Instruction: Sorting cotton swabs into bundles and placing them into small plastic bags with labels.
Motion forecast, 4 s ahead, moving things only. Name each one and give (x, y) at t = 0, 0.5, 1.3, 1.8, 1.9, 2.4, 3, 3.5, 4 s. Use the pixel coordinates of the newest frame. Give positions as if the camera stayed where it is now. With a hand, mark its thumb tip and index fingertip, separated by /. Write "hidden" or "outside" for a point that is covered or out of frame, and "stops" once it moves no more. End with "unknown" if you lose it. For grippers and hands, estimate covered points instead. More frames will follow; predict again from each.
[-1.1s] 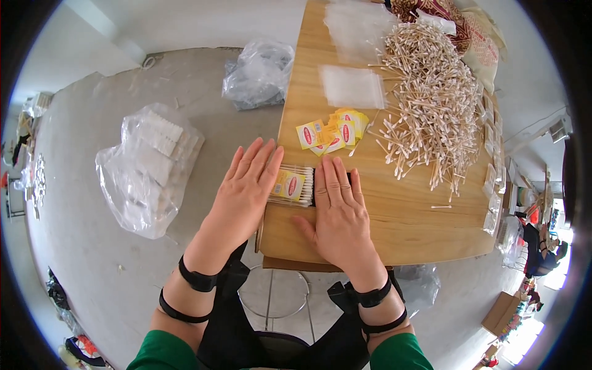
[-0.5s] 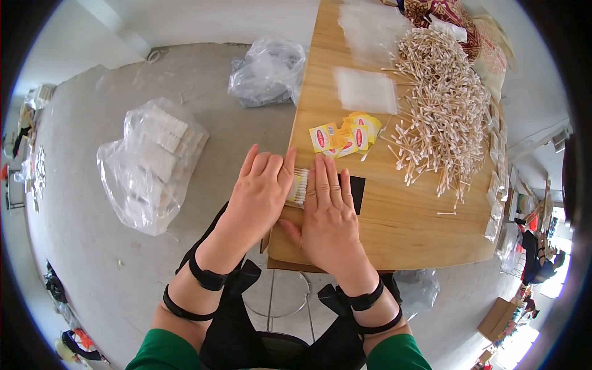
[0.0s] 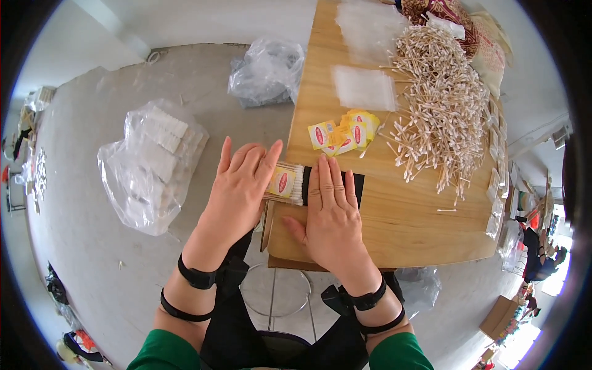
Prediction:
small clear bag of cotton swabs with yellow label: (284, 183) (281, 184) (327, 178) (392, 193) (397, 192) (397, 188) (393, 220) (393, 209) (401, 207)
left hand: (264, 182)/(280, 144) (271, 176)/(275, 153) (328, 184)/(335, 150) (381, 203)/(399, 172) (384, 202)/(402, 169) (381, 190)/(398, 155) (387, 239)/(401, 224) (398, 226)/(397, 215) (402, 207)/(399, 197)
right hand: (288, 217)/(317, 165) (271, 219)/(298, 167) (346, 214)/(362, 193) (394, 215)/(402, 205) (398, 214)/(410, 207) (401, 209)/(412, 208) (407, 232)/(419, 218) (407, 210)/(416, 206) (415, 202)/(421, 199)

